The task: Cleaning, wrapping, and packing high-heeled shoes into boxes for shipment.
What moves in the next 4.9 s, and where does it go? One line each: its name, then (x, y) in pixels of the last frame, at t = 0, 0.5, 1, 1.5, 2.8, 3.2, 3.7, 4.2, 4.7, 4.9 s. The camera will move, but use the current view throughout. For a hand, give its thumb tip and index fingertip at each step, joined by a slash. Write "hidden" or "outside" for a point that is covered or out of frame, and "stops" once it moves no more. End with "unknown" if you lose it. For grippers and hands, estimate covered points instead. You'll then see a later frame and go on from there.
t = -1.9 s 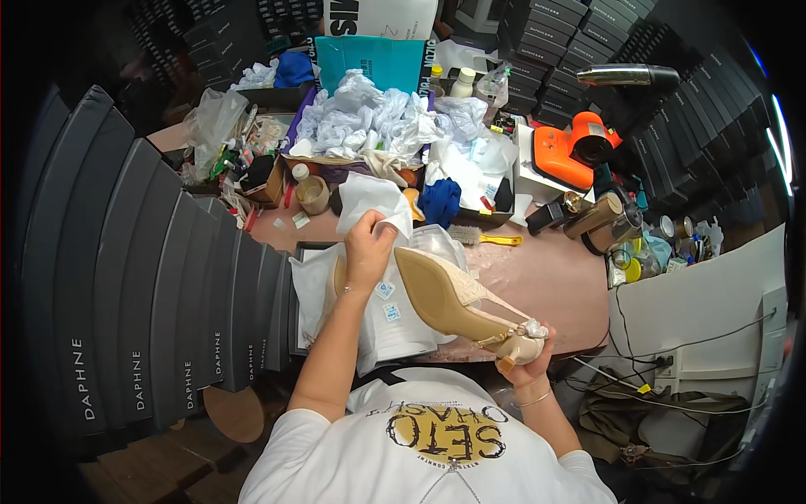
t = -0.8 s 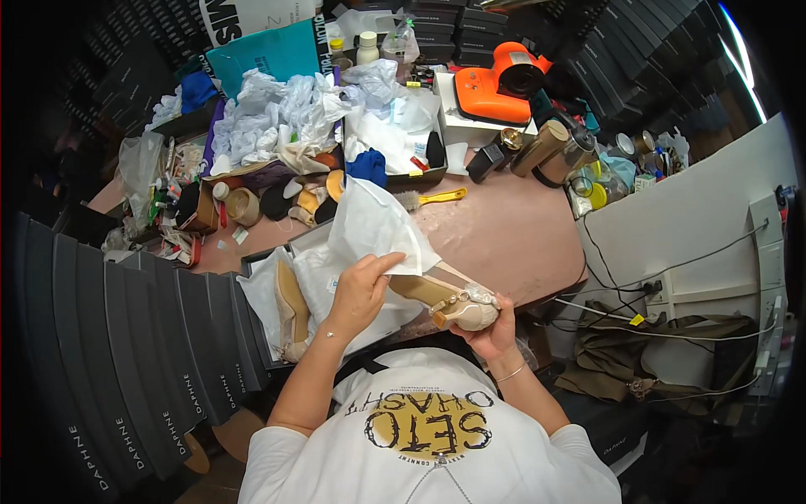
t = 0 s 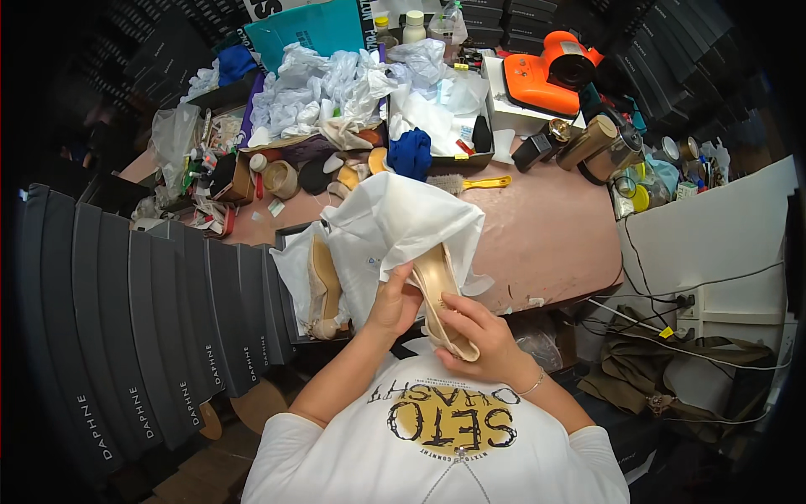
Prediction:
beige slingback high-heeled shoe: (437, 290) (456, 292) (487, 265) hidden (473, 279) (469, 269) (510, 217) (522, 223) stops
white shoe dust bag: (413, 224) (427, 210) (437, 213) (500, 223) (470, 297) (469, 278) (530, 238) stops
beige slingback high-heeled shoe: (324, 287) (324, 287) (324, 287) (324, 287) (324, 287) (324, 287) (324, 287) (313, 304) (304, 332) (337, 303)
left hand: (404, 258)/(417, 242) (416, 257)/(417, 236) (426, 248)/(427, 238) (477, 308)/(503, 281) (450, 279)/(460, 270) (440, 273)/(453, 269) (378, 275)/(365, 252) (289, 287)/(288, 279) (296, 314)/(338, 299) (334, 290)/(367, 277)
right hand: (442, 353)/(444, 316) (460, 347)/(463, 304) (529, 262)/(490, 252) (512, 279)/(500, 263) (488, 270)/(479, 255) (506, 262)/(503, 245) (555, 213)/(546, 203) (322, 291)/(305, 281) (362, 311)/(355, 310) (378, 295)/(368, 282)

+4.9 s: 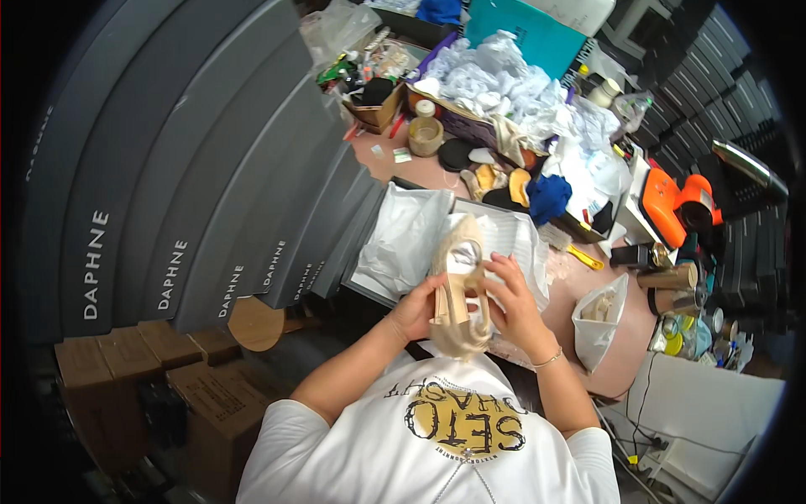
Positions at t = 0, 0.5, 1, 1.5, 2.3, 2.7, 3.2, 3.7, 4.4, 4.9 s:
beige slingback high-heeled shoe: (460, 287) (485, 281) (480, 287) (511, 313) (516, 331) (568, 424) (539, 452) (529, 446) hidden hidden
white shoe dust bag: (402, 238) (402, 238) (402, 238) (402, 238) (467, 294) (535, 438) (525, 443) (500, 445) (553, 434) (556, 369)
left hand: (439, 269)/(469, 274) (476, 284)/(487, 285) (473, 287)/(487, 295) (430, 289)/(425, 263) (444, 296)/(449, 282) (532, 423)/(546, 421) (555, 424)/(568, 413) (549, 429)/(549, 419) (525, 481)/(536, 484) (492, 421)/(503, 359)
right hand: (482, 298)/(482, 282) (546, 329)/(493, 311) (481, 367)/(499, 316) (547, 351)/(530, 332) (574, 354)/(544, 326) (592, 447)/(589, 426) (562, 478)/(559, 458) (549, 474)/(542, 456) (564, 457)/(563, 432) (546, 397)/(556, 363)

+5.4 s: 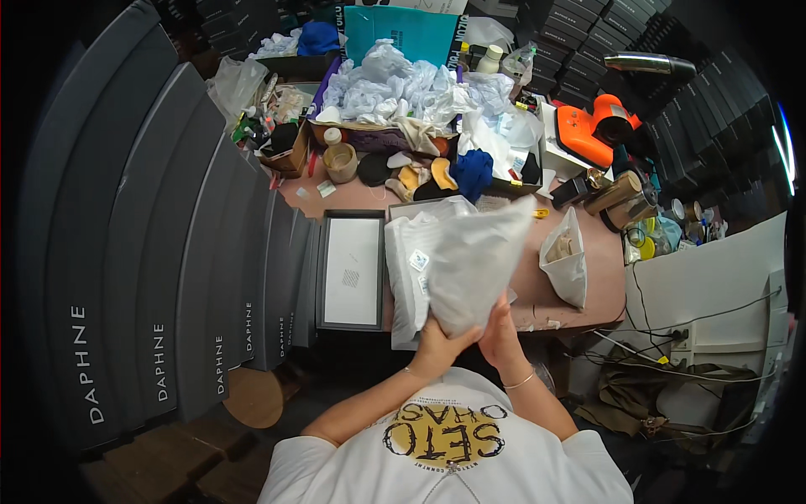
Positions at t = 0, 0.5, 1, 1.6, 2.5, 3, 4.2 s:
white shoe dust bag: (564, 262) (564, 262) (564, 262) (563, 259) (492, 294) (437, 248) (426, 247)
white shoe dust bag: (476, 265) (412, 264) (402, 257) hidden hidden hidden hidden
white foam wrapping sheet: (414, 265) (439, 269) (433, 272) (437, 268) (445, 233) (445, 233) (440, 271)
left hand: (462, 319)/(446, 294) (393, 330)/(398, 330) (448, 329)/(443, 321) (455, 295)/(439, 271) (443, 298)/(456, 290) (451, 259)/(445, 254) (383, 304)/(372, 298)
right hand: (500, 301)/(482, 281) (420, 298)/(424, 274) (420, 301)/(421, 283) (581, 258)/(584, 251) (545, 320)/(551, 266) (459, 291)/(470, 265) (427, 295)/(428, 259)

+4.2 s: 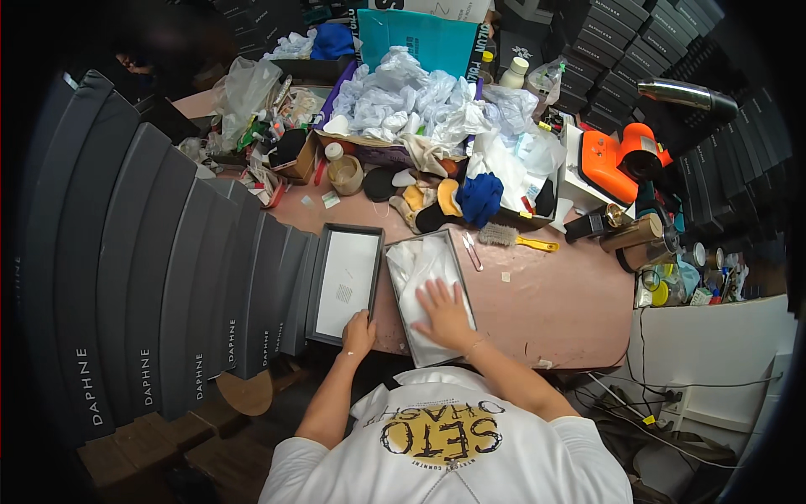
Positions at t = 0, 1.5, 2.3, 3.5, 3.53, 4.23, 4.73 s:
dark gray shoebox: (431, 299) (428, 300) (430, 297) hidden hidden (603, 334) (603, 334)
dark gray shoebox lid: (346, 283) (423, 276) (425, 277) hidden hidden (611, 335) (611, 335)
dark gray shoebox: hidden hidden hidden hidden hidden (373, 434) (453, 349)
dark gray shoebox lid: hidden hidden hidden hidden hidden (264, 402) (419, 343)
left hand: (376, 321)/(366, 313) (378, 291)/(407, 300) (386, 292)/(410, 298) (417, 404)/(412, 375) (414, 407)/(410, 377) (314, 320)/(351, 292) (444, 344)/(405, 309)
right hand: (419, 320)/(424, 284) (478, 303)/(461, 288) (480, 299)/(461, 287) unknown

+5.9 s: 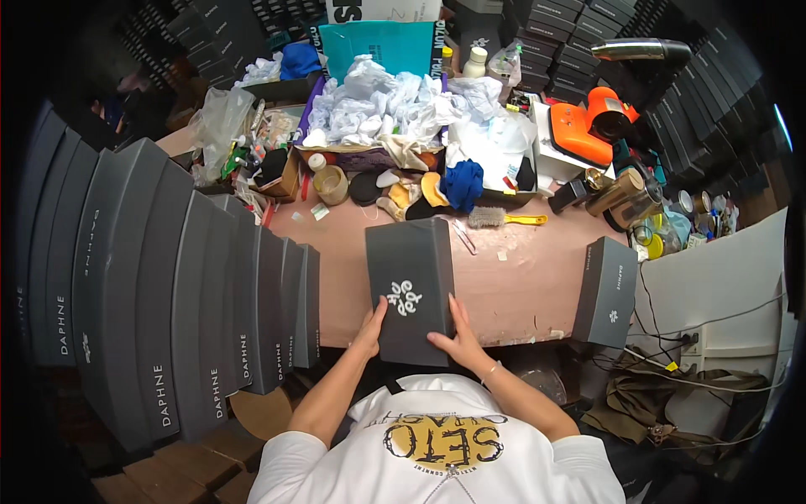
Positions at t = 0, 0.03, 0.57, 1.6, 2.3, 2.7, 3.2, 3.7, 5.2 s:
dark gray shoebox lid: (407, 292) (401, 294) (401, 311) (356, 310) stops
white foam wrapping sheet: hidden hidden hidden (487, 295) (458, 284) (460, 280) (353, 303) (342, 317) (349, 326)
shoe wrapped in white dust bag: hidden hidden hidden (438, 283) (530, 260) (524, 281) stops
white shoe dust bag: hidden hidden hidden hidden hidden (420, 294) (420, 294) (408, 294) (409, 491)
left hand: (382, 297)/(396, 298) (372, 298)/(391, 295) (360, 301)/(383, 297) (443, 364)/(440, 347) (444, 348)/(436, 323) (461, 317)/(449, 295) (334, 359)/(305, 339) (383, 315)/(360, 292) (362, 462)/(374, 444)
right hand: (433, 339)/(448, 302) (431, 343)/(446, 302) (447, 361)/(457, 318) (516, 304)/(511, 301) (527, 259)/(542, 224) (475, 327)/(476, 310) (366, 366)/(354, 340) (425, 323)/(427, 300) (446, 474)/(447, 453)

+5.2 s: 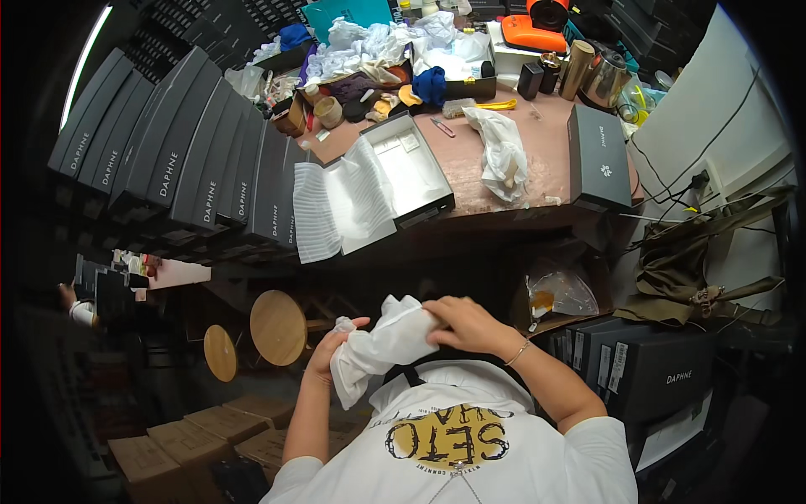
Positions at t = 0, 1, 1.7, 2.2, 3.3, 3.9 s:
white shoe dust bag: (384, 344) (317, 119) (333, 148) stops
beige slingback high-heeled shoe: hidden (435, 130) (407, 168) (388, 175) (378, 190) (344, 146)
white paper shoe stuffing: hidden (446, 144) (398, 150) (377, 156) (387, 162) hidden
left hand: (347, 331)/(364, 317) (310, 151)/(315, 153) (380, 156)/(415, 157) (355, 164)/(394, 165) (330, 170)/(358, 168) (312, 123)/(338, 119)
right hand: (433, 333)/(430, 302) (452, 145)/(454, 153) (403, 157)/(404, 144) (397, 161)/(395, 149) (334, 173)/(353, 179) (360, 159)/(353, 158)

